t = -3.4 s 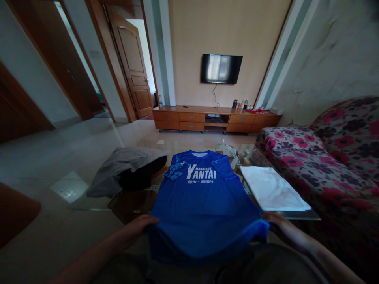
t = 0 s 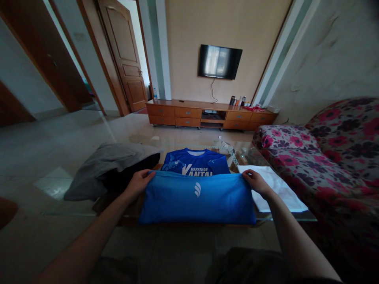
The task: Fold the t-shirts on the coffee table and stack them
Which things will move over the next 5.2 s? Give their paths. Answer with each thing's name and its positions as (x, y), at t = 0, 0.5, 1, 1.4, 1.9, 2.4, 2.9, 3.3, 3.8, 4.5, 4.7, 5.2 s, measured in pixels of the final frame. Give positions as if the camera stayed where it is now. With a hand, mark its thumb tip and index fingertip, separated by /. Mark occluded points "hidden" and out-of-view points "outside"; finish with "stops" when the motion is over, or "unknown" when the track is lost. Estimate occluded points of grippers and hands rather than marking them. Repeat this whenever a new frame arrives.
blue marathon t-shirt: (197, 189) (196, 186) (196, 186) (195, 184) (196, 179) (195, 180) stops
left hand: (156, 173)/(157, 174) (161, 169)/(159, 168) (172, 184)/(171, 174) (170, 183)/(169, 174) (183, 187)/(184, 176) (191, 200)/(191, 185) (172, 192)/(170, 179) (168, 192)/(165, 179) (165, 192)/(160, 181) (157, 177)/(156, 170) (157, 177)/(159, 173) (156, 178)/(159, 173)
right hand: (242, 174)/(243, 176) (238, 171)/(242, 169) (223, 183)/(225, 176) (219, 183)/(224, 175) (206, 185)/(210, 175) (198, 193)/(200, 183) (214, 192)/(218, 182) (221, 192)/(224, 182) (225, 192)/(230, 182) (226, 183)/(230, 176) stops

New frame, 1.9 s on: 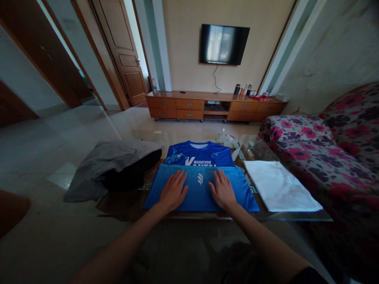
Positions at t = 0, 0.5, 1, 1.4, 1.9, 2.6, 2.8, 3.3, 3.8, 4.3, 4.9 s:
left hand: (186, 187)/(187, 175) (195, 200)/(195, 184) (175, 192)/(173, 178) (171, 191)/(167, 177) (168, 191)/(162, 179) (159, 176)/(158, 168) (158, 176)/(161, 171) (158, 177)/(161, 172) (166, 177)/(168, 175) (158, 174)/(160, 170) (162, 176)/(167, 173)
right hand: (211, 183)/(215, 172) (202, 193)/(205, 181) (220, 191)/(223, 180) (227, 191)/(231, 180) (231, 191)/(237, 179) (232, 181)/(237, 174) (232, 182)/(236, 174) (231, 182)/(235, 175) stops

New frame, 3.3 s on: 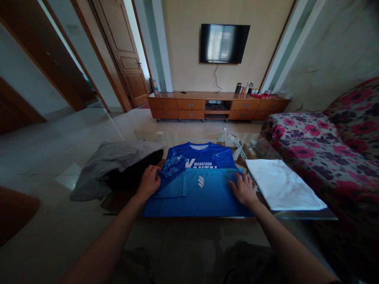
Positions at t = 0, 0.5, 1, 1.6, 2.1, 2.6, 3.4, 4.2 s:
left hand: (159, 176)/(163, 171) (168, 176)/(170, 175) (160, 174)/(162, 170) (164, 175)/(169, 172) (168, 180)/(172, 175) (178, 190)/(178, 192) (164, 175)/(162, 166) (158, 174)/(162, 171)

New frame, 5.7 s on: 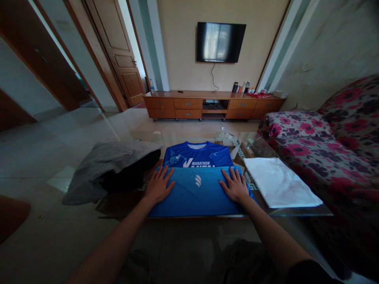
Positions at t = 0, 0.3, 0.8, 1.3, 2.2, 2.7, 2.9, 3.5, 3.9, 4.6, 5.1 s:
left hand: (175, 183)/(174, 170) (179, 188)/(181, 175) unknown

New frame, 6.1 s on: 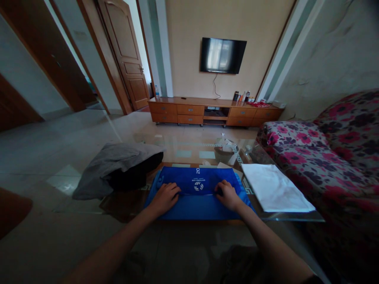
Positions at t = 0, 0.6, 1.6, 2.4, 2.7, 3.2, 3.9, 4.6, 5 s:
left hand: (177, 196)/(181, 195) (171, 208)/(177, 207) (169, 179)/(169, 177) (178, 179)/(177, 171) (181, 179)/(177, 170) (196, 184)/(195, 172) (173, 182)/(170, 171) (189, 189)/(189, 176) (196, 196)/(198, 181)
right hand: (220, 196)/(216, 191) (227, 210)/(217, 208) (231, 181)/(232, 175) (221, 178)/(223, 169) (214, 178)/(222, 171) (195, 179)/(199, 170) (221, 181)/(228, 171) (209, 186)/(212, 174) (203, 191)/(204, 178)

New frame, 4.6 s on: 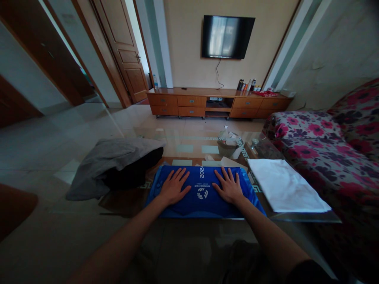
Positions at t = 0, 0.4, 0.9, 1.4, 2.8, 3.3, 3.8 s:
blue marathon t-shirt: (203, 192) (203, 192) (203, 192) (202, 187) (200, 187) (217, 187) (217, 184)
left hand: (191, 187)/(191, 173) (199, 195)/(201, 179) (196, 199)/(194, 182) (187, 187)/(184, 172) (166, 178)/(160, 178) (197, 177)/(197, 172) (224, 210)/(225, 211)
right hand: (213, 184)/(216, 171) (206, 190)/(207, 175) (207, 194)/(209, 179) (218, 183)/(221, 172) (229, 173)/(233, 167) (198, 167)/(196, 172) (204, 168)/(205, 166)

